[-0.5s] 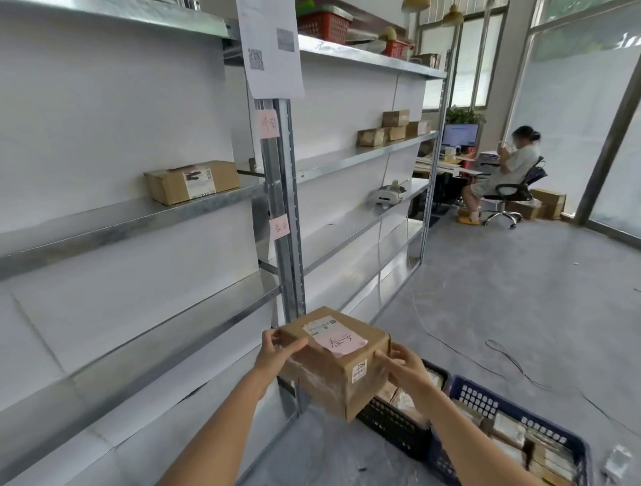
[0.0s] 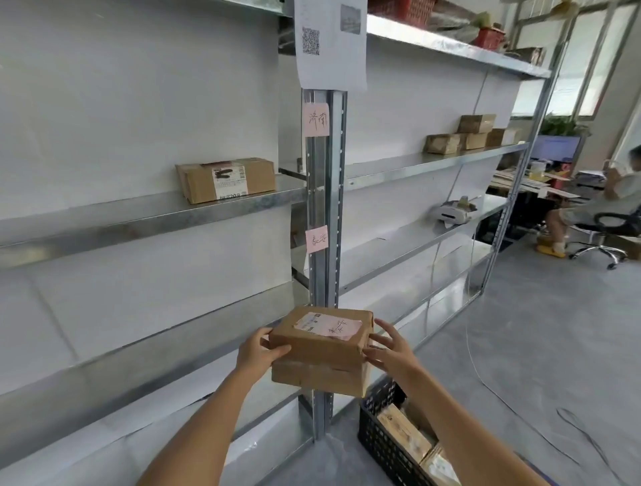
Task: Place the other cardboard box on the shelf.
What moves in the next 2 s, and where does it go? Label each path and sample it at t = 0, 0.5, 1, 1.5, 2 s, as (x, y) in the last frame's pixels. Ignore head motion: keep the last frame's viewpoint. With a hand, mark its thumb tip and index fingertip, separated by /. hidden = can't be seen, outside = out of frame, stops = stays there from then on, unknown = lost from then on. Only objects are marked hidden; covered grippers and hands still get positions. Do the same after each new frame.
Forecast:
cardboard box with pink note: (322, 350) (278, 302) (261, 288) stops
left hand: (291, 346)/(277, 332) (259, 319)/(239, 308) (254, 305)/(228, 294) (252, 303)/(228, 295) (250, 300)/(227, 294)
right hand: (361, 355)/(369, 323) (300, 312)/(305, 282) (286, 296)/(285, 277) (278, 297)/(278, 277) (279, 296)/(281, 277)

